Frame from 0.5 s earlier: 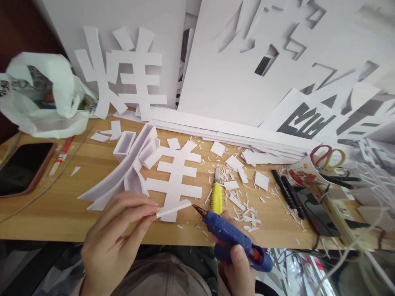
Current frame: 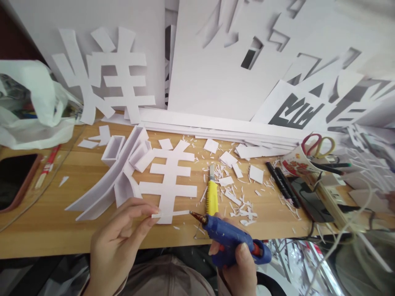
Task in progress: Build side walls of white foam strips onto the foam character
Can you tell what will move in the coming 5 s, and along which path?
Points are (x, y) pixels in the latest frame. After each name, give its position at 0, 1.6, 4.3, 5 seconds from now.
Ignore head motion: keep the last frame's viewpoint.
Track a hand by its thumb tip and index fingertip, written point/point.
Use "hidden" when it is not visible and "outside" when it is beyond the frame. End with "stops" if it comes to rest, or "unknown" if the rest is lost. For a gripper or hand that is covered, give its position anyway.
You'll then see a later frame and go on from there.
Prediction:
blue hot glue gun: (231, 236) (242, 244) (227, 246) (228, 247)
left hand: (151, 215)/(152, 217) (172, 217)/(159, 205) (159, 219)/(160, 222) (155, 221)/(156, 223)
right hand: (237, 243)/(218, 228) (254, 249)/(224, 233) (225, 281)/(209, 251) (228, 275)/(218, 236)

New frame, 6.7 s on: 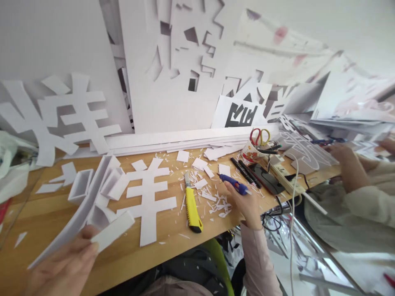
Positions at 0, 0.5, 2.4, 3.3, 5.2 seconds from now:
rectangular white foam strip: (107, 220) (63, 208) hidden hidden hidden
foam character with side walls: (93, 200) (93, 200) (118, 210) (118, 214) (113, 216)
right hand: (225, 181)/(230, 192) (238, 194)/(241, 193) (144, 215)/(138, 214) (144, 214)/(138, 213) (149, 215)/(138, 210)

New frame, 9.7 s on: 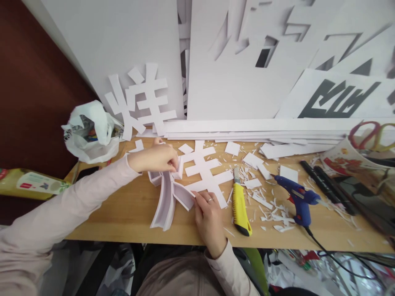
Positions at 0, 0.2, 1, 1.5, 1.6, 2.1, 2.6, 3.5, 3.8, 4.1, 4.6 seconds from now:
yellow utility knife: (240, 207) (240, 207) (240, 207) (240, 207) (240, 207) (238, 202) (238, 190) (245, 201) stops
left hand: (174, 167)/(169, 172) (172, 166)/(169, 170) (174, 171)/(172, 173) (174, 162)/(168, 164) (165, 152)/(160, 155) (148, 146)/(148, 147) (145, 144)/(144, 149) (145, 138)/(140, 155) (149, 139)/(152, 145) stops
right hand: (198, 199)/(188, 192) (198, 199)/(188, 192) (198, 199)/(187, 191) (204, 210)/(200, 201) (221, 215)/(216, 209) (245, 195)/(241, 194) (231, 197)/(228, 206) (192, 181)/(187, 182) (188, 179)/(183, 181) (188, 180)/(183, 180) (190, 178)/(182, 177)

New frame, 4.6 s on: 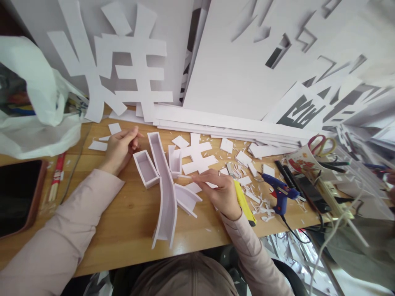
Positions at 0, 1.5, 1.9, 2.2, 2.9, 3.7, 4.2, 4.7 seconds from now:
small thin white foam piece: (185, 177) (209, 168) (204, 189) (171, 176) hidden hidden hidden (358, 219)
left hand: (139, 128)/(141, 136) (138, 126)/(128, 140) (145, 119)/(133, 122) (217, 108)/(184, 115) (249, 184)/(211, 193) unknown
right hand: (197, 181)/(191, 180) (215, 174)/(211, 172) (212, 192)/(210, 189) (180, 177)/(179, 178) unknown

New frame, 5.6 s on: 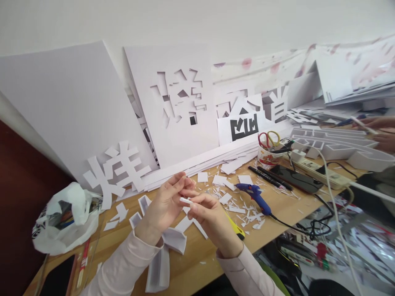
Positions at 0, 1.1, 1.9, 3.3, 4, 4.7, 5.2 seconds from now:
small thin white foam piece: (187, 201) (210, 178) (216, 196) outside hidden hidden hidden
left hand: (187, 180)/(184, 176) (155, 182)/(151, 211) (167, 197)/(176, 211) (319, 243)/(285, 244) (311, 243)/(324, 262) (252, 253)/(256, 291) (215, 248)/(223, 283)
right hand: (190, 205)/(193, 203) (212, 186)/(213, 182) (223, 196)/(226, 197) outside outside (246, 248)/(263, 282) (216, 244)/(225, 271)

